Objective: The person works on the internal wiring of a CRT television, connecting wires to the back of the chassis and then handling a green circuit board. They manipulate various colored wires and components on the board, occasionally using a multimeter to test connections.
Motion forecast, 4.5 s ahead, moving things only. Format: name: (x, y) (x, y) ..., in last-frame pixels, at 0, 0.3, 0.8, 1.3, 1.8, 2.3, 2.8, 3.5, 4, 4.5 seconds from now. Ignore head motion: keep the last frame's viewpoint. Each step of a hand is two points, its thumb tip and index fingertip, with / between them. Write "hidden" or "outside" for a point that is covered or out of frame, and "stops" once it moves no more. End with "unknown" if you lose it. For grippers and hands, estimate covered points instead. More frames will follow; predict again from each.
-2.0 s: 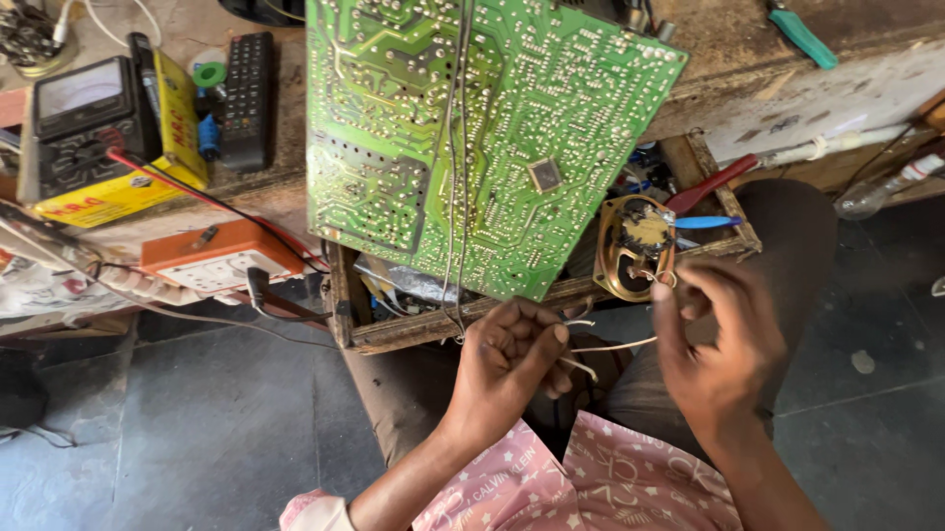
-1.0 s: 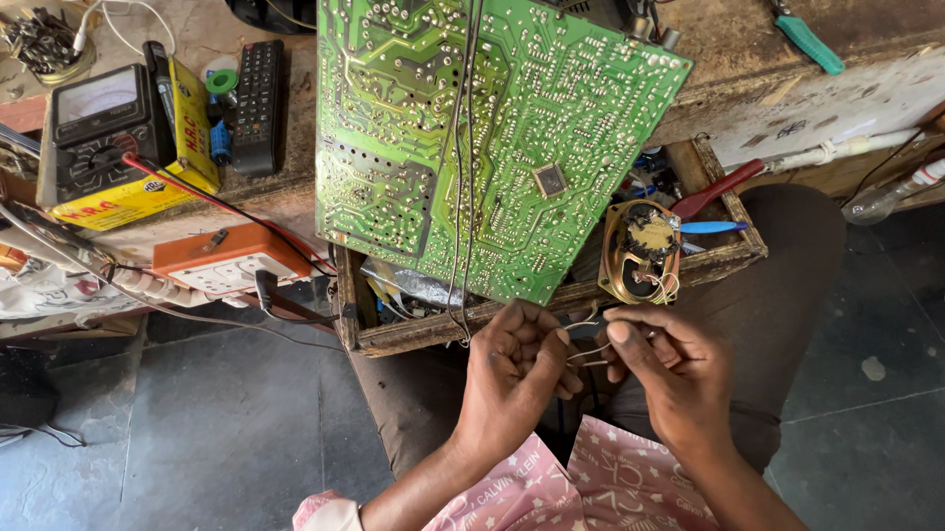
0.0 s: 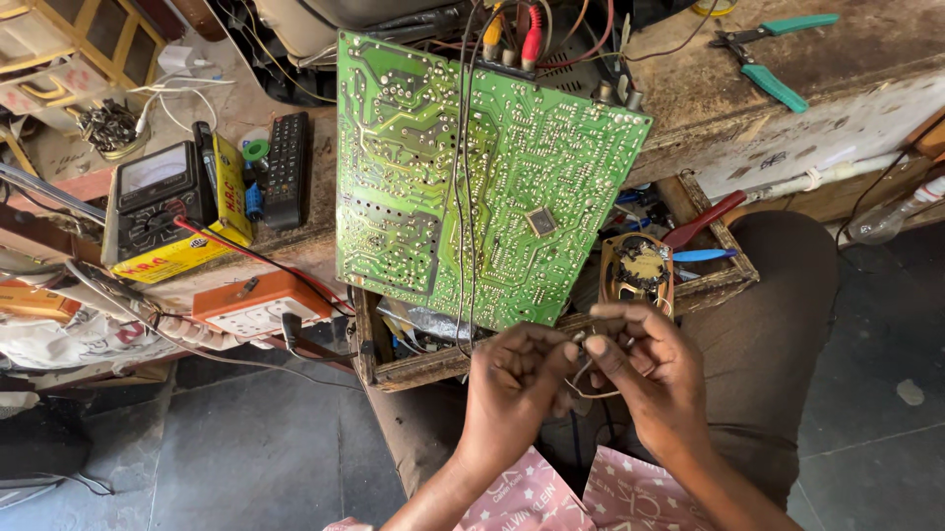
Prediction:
thin white speaker wires: (585, 376) (582, 364) (578, 356) (586, 358) (593, 369) (586, 368) (597, 360) (604, 372) stops
left hand: (571, 349)/(570, 350) (563, 342)/(566, 330) (570, 346)/(575, 343) (562, 336)/(560, 314) (578, 327)/(582, 314) (580, 319)/(576, 316) (584, 316)/(580, 309) (575, 287)/(569, 274) stops
right hand: (596, 345)/(597, 321) (598, 350)/(597, 332) (594, 361)/(588, 339) (605, 345)/(607, 326) (595, 324)/(594, 300) (602, 319)/(600, 304) (611, 312)/(605, 299) (613, 291)/(614, 270) (610, 280)/(612, 263) (603, 280)/(605, 259)

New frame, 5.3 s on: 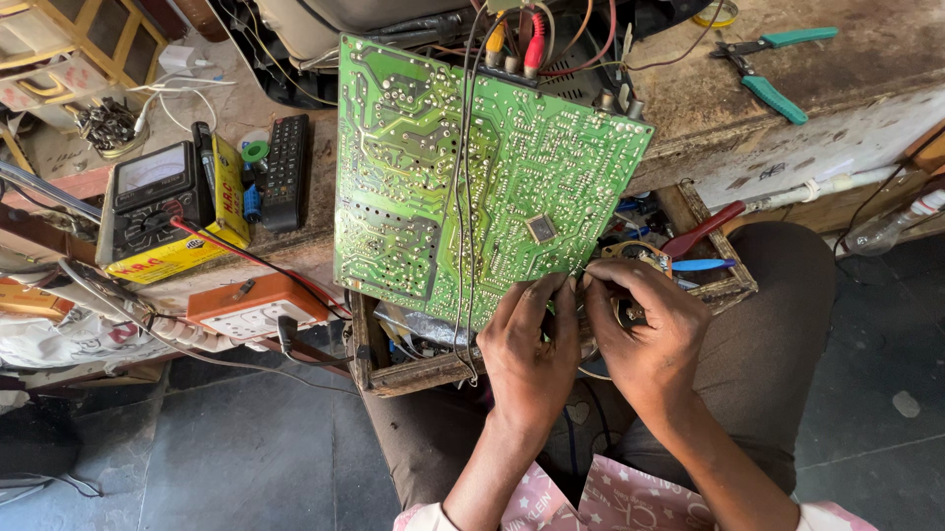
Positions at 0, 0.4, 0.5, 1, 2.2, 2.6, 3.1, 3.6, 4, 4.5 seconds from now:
left hand: (564, 289)/(557, 272) (564, 289)/(559, 272) (565, 289)/(558, 273) (565, 289)/(558, 273) (561, 287)/(556, 275) (562, 287)/(557, 275) (561, 287)/(556, 276) (566, 286)/(558, 271) (564, 286)/(561, 274) (574, 310)/(571, 297)
right hand: (593, 280)/(595, 262) (594, 281)/(594, 260) (594, 281)/(594, 260) (596, 278)/(595, 259) (590, 271)/(591, 263) (589, 272)/(590, 263) (589, 273)/(590, 260) (595, 275)/(596, 258) (595, 284)/(594, 264) (620, 309)/(621, 287)

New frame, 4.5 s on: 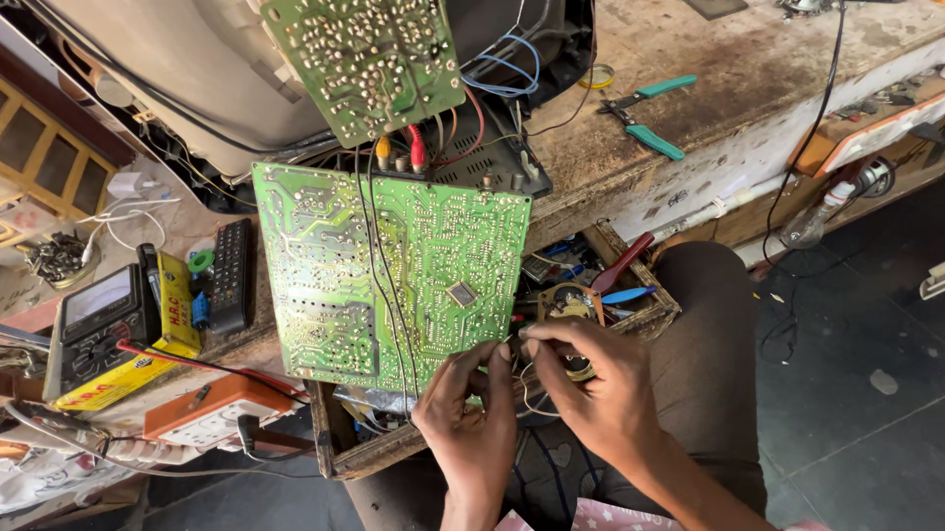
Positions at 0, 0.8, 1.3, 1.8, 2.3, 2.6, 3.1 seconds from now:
thin white speaker wires: (532, 401) (551, 415) (547, 403) (538, 399) (528, 406) stops
left hand: (500, 354)/(495, 342) (533, 382)/(530, 373) (527, 375)/(526, 368) (501, 358)/(499, 352) (480, 325)/(473, 316) stops
right hand: (539, 347)/(534, 327) (555, 375)/(545, 348) (561, 374)/(550, 355) (551, 353)/(558, 323) (527, 324)/(530, 307) (518, 320)/(514, 302) (514, 316)/(508, 300)

